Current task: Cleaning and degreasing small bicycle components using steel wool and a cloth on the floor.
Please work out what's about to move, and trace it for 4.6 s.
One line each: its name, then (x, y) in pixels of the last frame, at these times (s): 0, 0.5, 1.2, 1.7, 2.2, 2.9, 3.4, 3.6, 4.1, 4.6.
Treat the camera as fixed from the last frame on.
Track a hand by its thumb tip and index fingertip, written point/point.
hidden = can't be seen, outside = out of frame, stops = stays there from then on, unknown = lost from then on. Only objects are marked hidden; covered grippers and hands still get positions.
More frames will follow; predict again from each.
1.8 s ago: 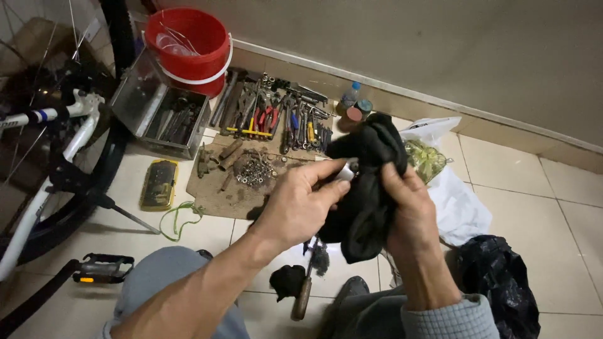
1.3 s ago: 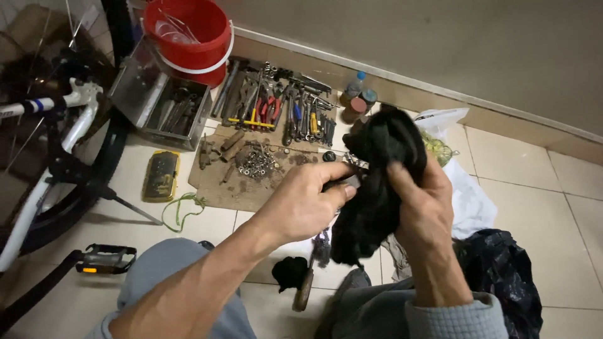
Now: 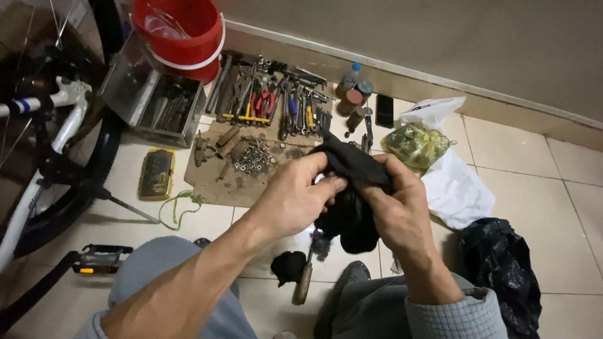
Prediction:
large black cloth: (352, 193) (347, 208) (346, 190) (355, 206) (362, 202) (359, 204) (362, 182) (352, 185) (351, 197) (382, 196)
shiny silver metal clamp: hidden hidden hidden (336, 183) (334, 180) (345, 167) (348, 184) (347, 180) (346, 170) (344, 160)
left hand: (341, 181)/(346, 184) (344, 177)/(347, 166) (342, 198)/(341, 183) (348, 195)/(347, 184) (348, 193)/(347, 183) (357, 183)/(353, 168) (342, 181)/(353, 168) (340, 194)/(349, 196) (342, 196)/(348, 201) (340, 175)/(351, 156)
right hand: (354, 185)/(352, 167) (374, 181)/(379, 157) (354, 194)/(352, 169) (353, 181)/(358, 166) (346, 179)/(356, 173) (366, 168)/(373, 161) (374, 171)/(376, 143) (356, 178)/(353, 154) (340, 173)/(356, 168) (417, 148)/(401, 156)

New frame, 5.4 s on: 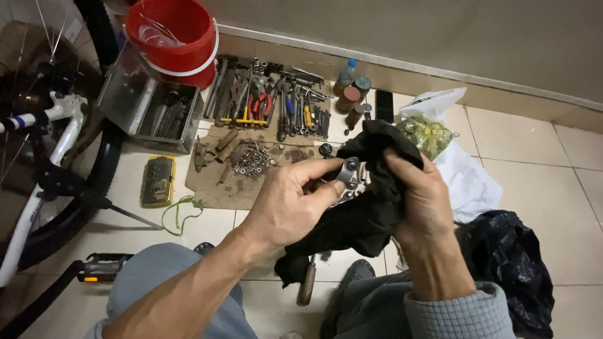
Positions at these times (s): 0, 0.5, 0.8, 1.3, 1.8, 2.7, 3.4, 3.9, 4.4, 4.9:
large black cloth: (372, 202) (359, 207) (358, 207) (360, 194) (356, 201) (346, 194) (364, 198) (356, 198) (389, 192) (360, 204)
shiny silver metal clamp: (348, 173) (338, 179) (337, 179) hidden hidden hidden hidden hidden (350, 154) (349, 159)
left hand: (339, 190)/(349, 167) (339, 188)/(348, 155) (342, 200)/(347, 165) (342, 199)/(348, 168) (342, 192)/(343, 170) (335, 180)/(336, 158) (353, 184)/(351, 171) (346, 178)/(345, 151) (341, 171)/(343, 151) (344, 178)/(344, 150)
right hand: (387, 158)/(390, 155) (350, 172)/(357, 175) (348, 181)/(357, 177) (357, 184)/(361, 166) (357, 184)/(359, 158) (348, 180)/(358, 143) (374, 163)/(376, 151) (356, 184)/(372, 132) (383, 162)/(383, 153) (362, 176)/(366, 158)

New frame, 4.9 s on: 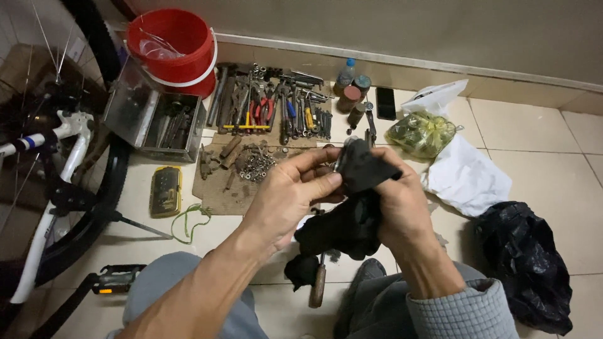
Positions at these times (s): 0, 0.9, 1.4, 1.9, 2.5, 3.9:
large black cloth: (356, 202) (352, 208) (358, 208) (353, 217) (361, 213) (365, 207)
shiny silver metal clamp: (343, 158) (353, 154) (348, 159) (342, 150) (344, 157) (352, 168)
left hand: (338, 177)/(337, 150) (342, 199)/(347, 158) (345, 186)/(342, 159) (337, 176)/(332, 155) (337, 177)/(340, 156) (338, 176)/(354, 161)
right hand: (357, 174)/(360, 156) (342, 178)/(343, 170) (364, 179)/(358, 163) (359, 185)/(351, 169) (368, 176)/(371, 171) (377, 165)/(374, 160)

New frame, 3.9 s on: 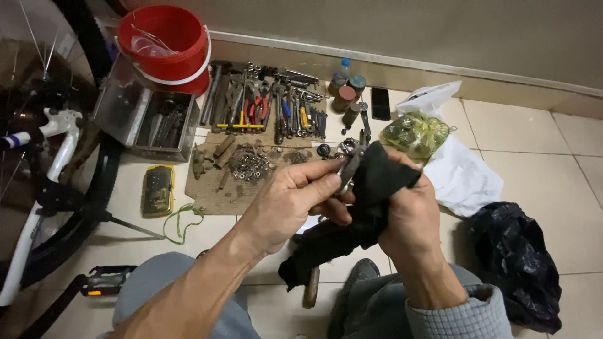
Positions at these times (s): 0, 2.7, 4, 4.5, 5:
large black cloth: (363, 207) (404, 284) hidden (384, 226) (384, 226)
grimy brown metal clamp: hidden (275, 167) (279, 167) (293, 173) (303, 174)
left hand: (335, 176)/(352, 161) (286, 230)/(281, 233) (269, 217)/(269, 220) (295, 185)/(295, 184) (305, 185)/(304, 188)
right hand: (374, 166)/(372, 160) (387, 291)/(393, 278) (275, 174)/(275, 171) (299, 176)/(298, 172) (313, 175)/(309, 176)

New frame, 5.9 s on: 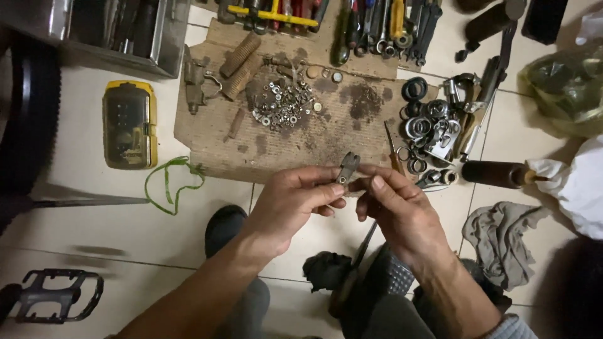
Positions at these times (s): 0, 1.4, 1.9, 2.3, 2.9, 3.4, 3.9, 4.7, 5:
large black cloth: (462, 287) (462, 287) (462, 287) (462, 287) (462, 287) (462, 287) (483, 295) (455, 280) (385, 263)
grimy brown metal clamp: (348, 169) (333, 196) (338, 197) (337, 199) (318, 188) (323, 191) (328, 191) (385, 239) (390, 205)
steel wool pad: (470, 266) (470, 266) (470, 266) (470, 266) (470, 266) (469, 266) (510, 233) (477, 221) (429, 234)
left hand: (340, 191)/(341, 176) (327, 207)/(325, 199) (325, 202)/(329, 195) (320, 204)/(330, 197) (311, 199)/(308, 192) (317, 203)/(314, 195) (316, 204)/(320, 198) (379, 238)/(384, 237) (379, 223)/(381, 221)
right hand: (375, 177)/(361, 166) (363, 239)/(370, 236) (383, 224)/(384, 220) (343, 251)/(347, 241) (314, 270)/(319, 249) (438, 272)/(457, 258) (540, 251)/(539, 242) (514, 221)/(508, 212) (451, 229)/(443, 219)

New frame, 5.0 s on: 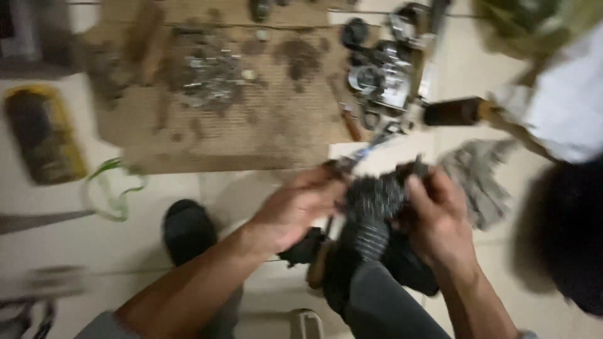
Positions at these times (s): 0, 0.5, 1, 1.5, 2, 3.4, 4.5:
grimy brown metal clamp: (341, 169) (320, 164) (299, 158) (280, 153) (276, 170) (279, 166) (264, 172)
steel wool pad: (377, 196) (337, 205) (292, 212) (319, 158) (262, 149) (275, 150) (295, 152)
left hand: (335, 190)/(340, 187) (325, 200)/(336, 189) (307, 194)/(318, 186) (275, 173)/(282, 161) (279, 183)/(285, 178) (271, 185)/(276, 166) (267, 182)/(266, 171)
right hand: (412, 183)/(405, 173) (382, 223)/(381, 197) (312, 231)/(318, 172) (343, 172)/(342, 134) (295, 157)/(303, 139) (315, 135)/(306, 120) (330, 133)/(315, 133)

